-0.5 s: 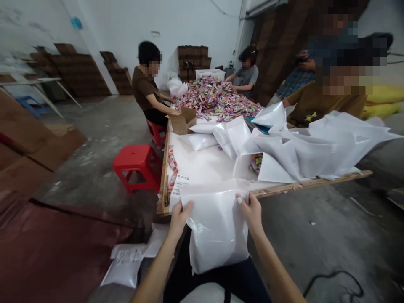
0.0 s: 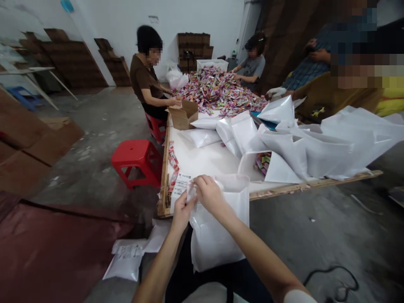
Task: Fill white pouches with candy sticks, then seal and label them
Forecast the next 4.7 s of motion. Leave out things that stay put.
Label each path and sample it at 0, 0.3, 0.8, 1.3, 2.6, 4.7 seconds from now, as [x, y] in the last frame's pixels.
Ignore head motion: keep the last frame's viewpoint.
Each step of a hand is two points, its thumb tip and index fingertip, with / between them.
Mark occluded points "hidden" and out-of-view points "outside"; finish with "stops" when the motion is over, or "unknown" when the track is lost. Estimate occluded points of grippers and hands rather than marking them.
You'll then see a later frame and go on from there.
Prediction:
strip of shipping labels: [180, 189] [180, 189] [180, 189] [180, 189] [182, 216] [184, 194]
thin adhesive backing strip: hidden [247, 178] [291, 223] hidden hidden hidden
left hand: [198, 196]/[197, 187] [195, 196]/[194, 189] [201, 201]/[196, 193] [196, 202]/[196, 208] [171, 203]/[182, 212] unknown
right hand: [197, 186]/[191, 185] [283, 169]/[274, 168] [239, 199]/[240, 190] [250, 197]/[247, 201] [196, 227]/[192, 220] [263, 182]/[281, 173]

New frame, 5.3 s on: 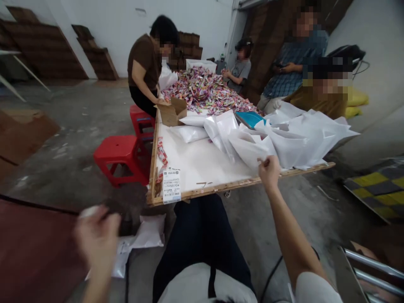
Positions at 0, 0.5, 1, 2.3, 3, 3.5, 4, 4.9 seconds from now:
white pouch: [254, 149] [212, 227] [210, 205] [206, 195] [205, 189] [205, 190] [207, 200] [211, 201]
right hand: [259, 161]/[263, 163] [224, 216]/[222, 213] [234, 186]/[233, 191] [192, 171]/[190, 167] unknown

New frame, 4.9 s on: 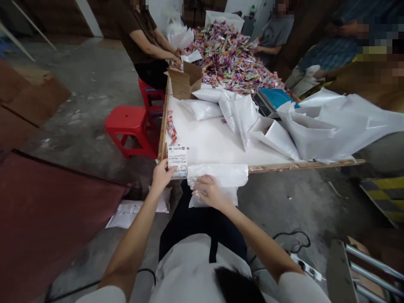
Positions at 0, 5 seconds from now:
white pouch: [218, 183] [10, 162]
left hand: [179, 168]/[173, 162] [177, 154]/[179, 160]
right hand: [195, 190]/[191, 186] [170, 118]/[174, 108]

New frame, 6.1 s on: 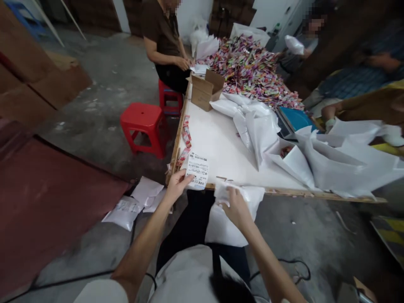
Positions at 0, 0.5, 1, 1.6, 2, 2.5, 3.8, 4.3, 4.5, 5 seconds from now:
white pouch: [232, 215] [238, 211] [238, 211] [238, 211] [238, 211] [238, 211] [227, 213] [257, 162] hidden hidden
white pouch: [224, 107] [224, 107] [224, 107] [224, 107] [224, 107] [224, 107] [224, 107] [224, 107] [224, 107] [209, 125]
strip of shipping labels: [197, 171] [195, 181] [187, 170] [190, 170] [198, 177] [201, 173] [195, 174] stops
shipping label: hidden [194, 202] [304, 254] [239, 212] [238, 212] [266, 207] [236, 199] [263, 125] hidden hidden
left hand: [194, 175]/[195, 174] [195, 186]/[196, 187] [189, 182]/[186, 181] [189, 181]/[187, 178] [200, 185]/[199, 181] [203, 184]/[204, 178] [198, 181]/[198, 175] unknown
right hand: [222, 195]/[227, 186] [207, 205]/[202, 204] [328, 236]/[333, 232] [248, 215]/[261, 209] [253, 214]/[254, 216] [273, 206]/[274, 210] [247, 210]/[245, 206] [281, 170]/[267, 159] unknown

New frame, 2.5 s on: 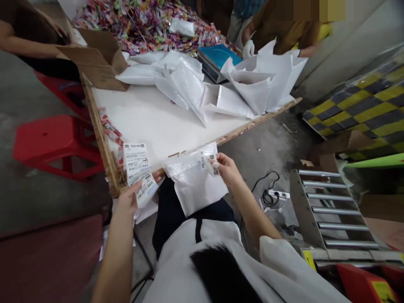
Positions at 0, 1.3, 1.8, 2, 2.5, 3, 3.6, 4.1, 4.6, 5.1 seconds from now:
white pouch: [196, 179] [198, 182] [169, 131] hidden hidden hidden hidden hidden hidden hidden
white pouch: [138, 75] [138, 75] [138, 75] [138, 75] [133, 110] [136, 108] [138, 110] [177, 144] stops
strip of shipping labels: [139, 170] [140, 173] [140, 173] [140, 174] [141, 175] [137, 170] [118, 174] [130, 174] [129, 169] [108, 172]
shipping label: [209, 164] [197, 167] [140, 84] hidden hidden hidden hidden hidden hidden hidden
shipping label: hidden hidden hidden hidden hidden hidden hidden hidden [134, 181] [165, 137]
right hand: [211, 161]/[218, 162] [208, 172]/[209, 167] [184, 129]/[175, 121] unknown

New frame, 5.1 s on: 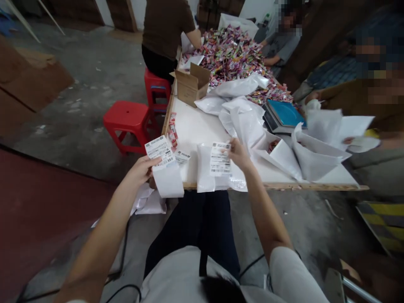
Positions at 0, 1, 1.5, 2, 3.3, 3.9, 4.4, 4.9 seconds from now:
white pouch: [211, 105] [207, 100] [239, 47] [233, 158] [226, 159] stops
white pouch: [239, 87] [239, 87] [239, 87] [239, 87] [239, 87] [239, 87] [232, 90] [238, 74]
strip of shipping labels: [165, 164] [164, 167] [163, 169] [166, 183] [178, 177] [174, 182] [171, 180] [168, 179]
shipping label: [220, 159] [209, 163] stops
shipping label: hidden hidden hidden hidden [270, 152] [223, 158] stops
right hand: [219, 147]/[226, 143] [216, 106]/[213, 105] [267, 46]/[264, 45] [218, 164]/[213, 157] [216, 175]/[216, 161] [215, 140]/[214, 126] [244, 93]/[242, 93] [281, 73]/[272, 74]

